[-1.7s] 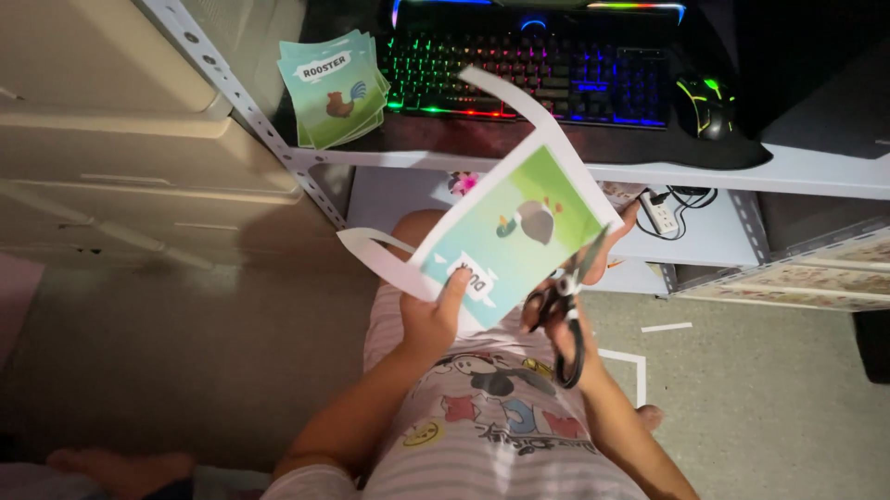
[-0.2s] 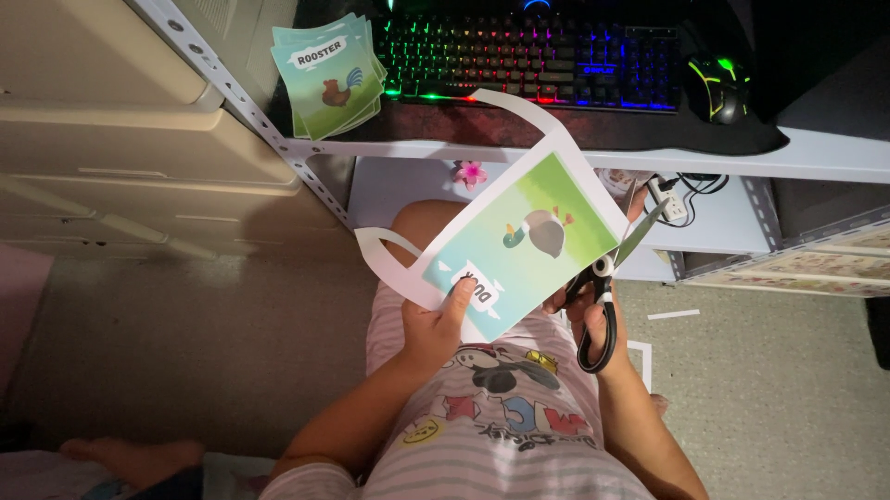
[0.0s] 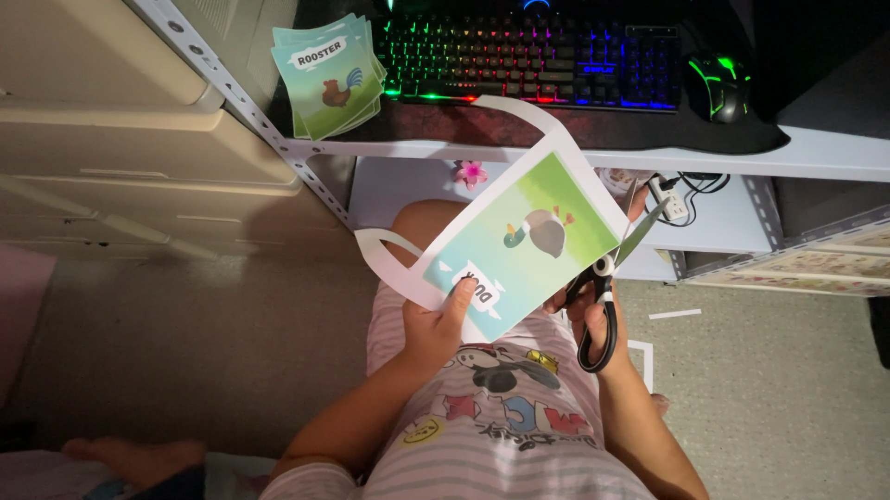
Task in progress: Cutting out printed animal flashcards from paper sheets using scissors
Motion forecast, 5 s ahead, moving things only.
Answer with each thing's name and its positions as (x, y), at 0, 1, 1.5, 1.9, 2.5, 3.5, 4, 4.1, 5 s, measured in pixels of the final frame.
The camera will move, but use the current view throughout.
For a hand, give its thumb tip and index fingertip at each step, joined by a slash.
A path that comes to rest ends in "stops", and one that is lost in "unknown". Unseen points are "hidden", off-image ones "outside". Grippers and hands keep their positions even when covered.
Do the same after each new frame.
duck flashcard sheet: (521, 244) (522, 245) (522, 245) (522, 245) (510, 236) (485, 220) stops
black-handled scissors: (602, 271) (604, 270) (603, 271) (603, 271) (595, 275) (575, 291) stops
left hand: (472, 294)/(462, 278) (472, 291)/(463, 277) (476, 290)/(465, 275) (474, 290)/(466, 277) (464, 278)/(454, 276) (435, 238)/(411, 235) (439, 235)/(412, 221) (439, 235)/(408, 219) (441, 231)/(414, 223)
right hand: (597, 308)/(577, 284) (601, 303)/(580, 280) (599, 307)/(580, 276) (599, 304)/(578, 280) (596, 309)/(571, 271) (580, 328)/(545, 290) (582, 334)/(544, 299) (581, 334)/(545, 301) (579, 335)/(546, 308)

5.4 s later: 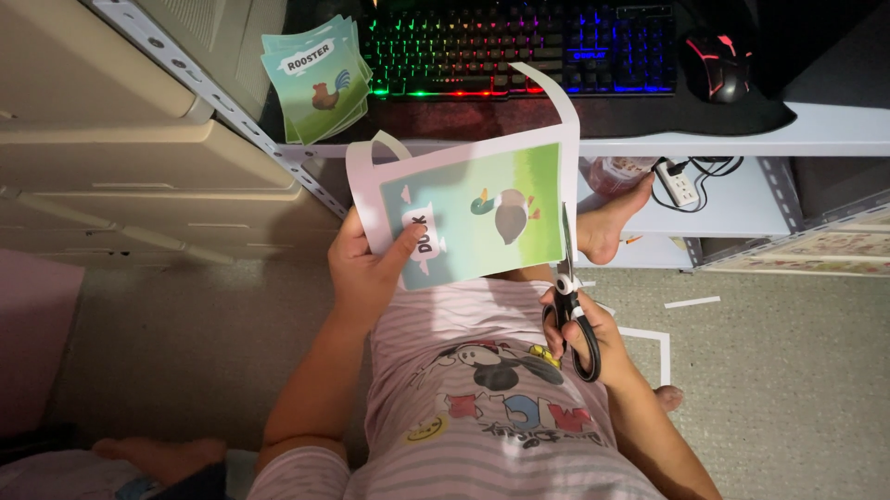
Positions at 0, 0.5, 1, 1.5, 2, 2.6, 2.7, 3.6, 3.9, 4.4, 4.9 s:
duck flashcard sheet: (474, 215) (475, 218) (483, 229) (493, 240) (493, 243) (497, 253) (498, 259) (491, 229) (452, 217) (464, 224) (466, 233)
black-handled scissors: (566, 287) (566, 289) (572, 290) (579, 293) (578, 296) (584, 296) (585, 291) (568, 280) (553, 290) (565, 285) (565, 284)
left hand: (424, 230)/(399, 220) (420, 230)/(400, 235) (428, 225)/(409, 240) (433, 242)/(412, 254) (433, 240)/(414, 255) (438, 250)/(423, 256) (445, 252)/(428, 257) (465, 249)/(447, 223) (426, 241)/(321, 227) (448, 265)/(414, 235) (455, 273)/(417, 242)
right hand: (569, 328)/(545, 302) (558, 325)/(544, 303) (552, 318)/(544, 299) (549, 314)/(546, 296) (546, 314)/(544, 304) (551, 310)/(552, 300) (555, 311)/(555, 298) (540, 307)/(542, 293) (528, 323)/(524, 300) (551, 326)/(538, 280) (542, 323)/(535, 282)

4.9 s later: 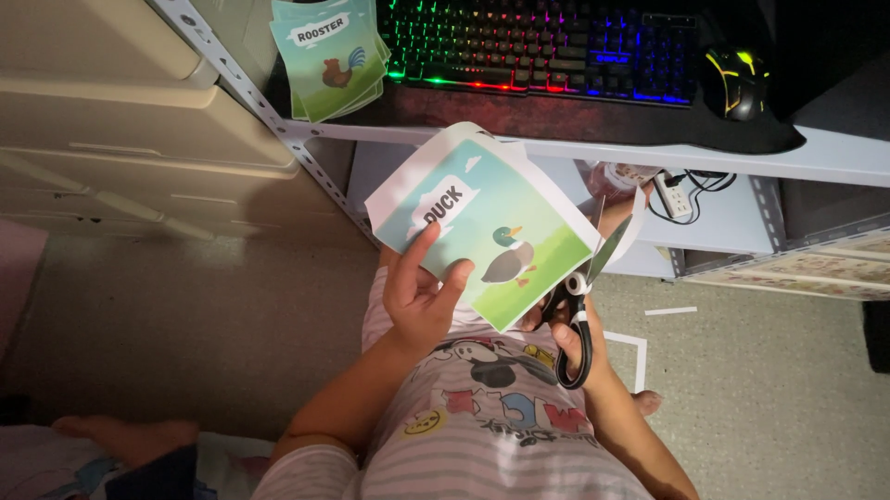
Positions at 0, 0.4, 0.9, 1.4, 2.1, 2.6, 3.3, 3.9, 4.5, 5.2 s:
duck flashcard sheet: (484, 231) (486, 235) (486, 235) (484, 227) (482, 210) (476, 195) stops
black-handled scissors: (576, 289) (577, 287) (579, 286) (576, 286) (571, 295) (557, 301) (551, 305) stops
left hand: (468, 270)/(433, 236) (471, 276)/(435, 239) (471, 276)/(434, 240) (476, 264)/(430, 220) (460, 246)/(420, 201) (471, 232)/(426, 169) (474, 227)/(436, 164) stops
right hand: (550, 326)/(545, 284) (554, 325)/(548, 279) (546, 321)/(540, 293) (563, 322)/(548, 290) (561, 333)/(539, 293) (554, 344)/(526, 307) (551, 347)/(524, 313) (551, 344)/(525, 315) (548, 346)/(526, 319) (538, 346)/(525, 322)

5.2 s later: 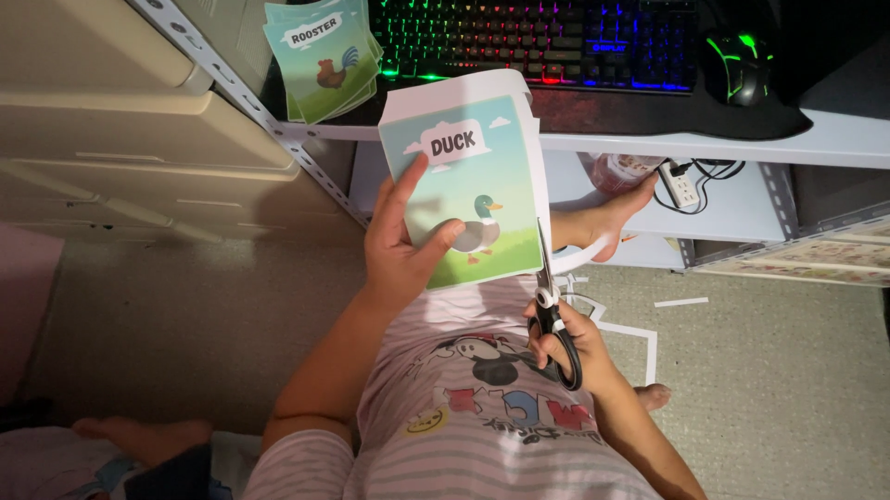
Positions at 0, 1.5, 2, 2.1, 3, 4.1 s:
duck flashcard sheet: (464, 190) (489, 216) (489, 217) (490, 221) (503, 240) (510, 251)
black-handled scissors: (547, 301) (557, 302) (557, 303) (558, 304) (567, 301) (570, 298)
left hand: (464, 221)/(422, 160) (475, 248)/(444, 188) (474, 248)/(444, 187) (483, 250)/(452, 187) (489, 273)/(467, 211) (491, 279)/(473, 219)
right hand: (539, 342)/(526, 317) (541, 330)/(527, 302) (534, 328)/(526, 307) (531, 328)/(527, 294) (534, 325)/(533, 299) (547, 319)/(540, 291)

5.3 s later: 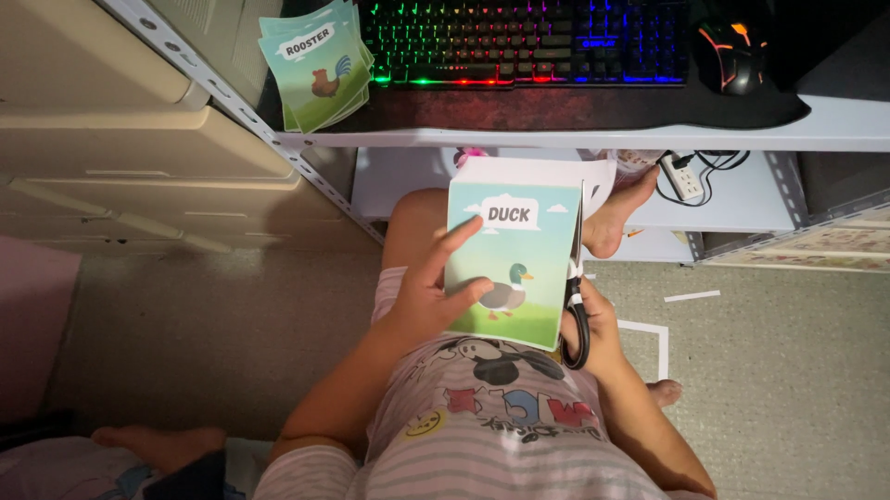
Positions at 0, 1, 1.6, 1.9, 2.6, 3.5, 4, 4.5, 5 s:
duck flashcard sheet: (510, 260) (487, 267) (513, 231) (494, 223) (484, 218) (490, 229) stops
black-handled scissors: (574, 285) (661, 246) (650, 215) (682, 230) (575, 275) (580, 269) stops
left hand: (490, 289)/(474, 225) (453, 268)/(482, 236) (476, 266)/(467, 251) (465, 212)/(452, 213) (462, 227)/(441, 211) (457, 261)/(450, 277) (455, 261)/(450, 269) (456, 263)/(450, 276) (456, 265)/(452, 277)
right hand: (546, 303)/(547, 276) (593, 270)/(630, 229) (590, 236)/(628, 205) (620, 238)/(662, 213) (572, 317)/(538, 270) (586, 310)/(550, 269) stops

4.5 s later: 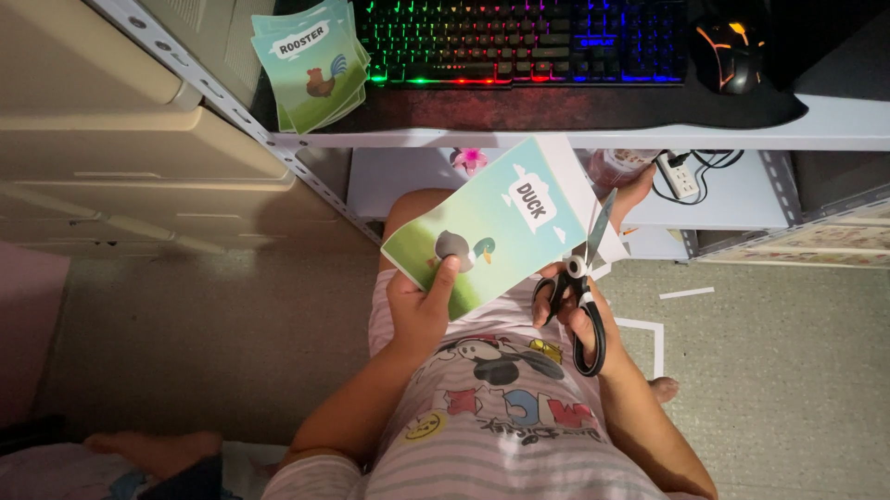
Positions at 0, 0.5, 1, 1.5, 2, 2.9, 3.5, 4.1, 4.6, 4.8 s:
duck flashcard sheet: (485, 232) (485, 234) (486, 232) (490, 235) (490, 231) (476, 208) stops
black-handled scissors: (576, 271) (576, 269) (576, 269) (579, 265) (579, 266) (565, 282) stops
left hand: (451, 265)/(446, 278) (452, 267)/(448, 280) (453, 267)/(449, 278) (461, 274)/(457, 275) (457, 272)/(452, 275) (439, 240)/(422, 232) (433, 233)/(416, 224) stops
right hand: (581, 313)/(546, 270) (580, 311)/(545, 270) (579, 310)/(545, 270) (587, 301)/(547, 268) (589, 306)/(547, 272) (581, 321)/(539, 289) (580, 323)/(538, 293) stops

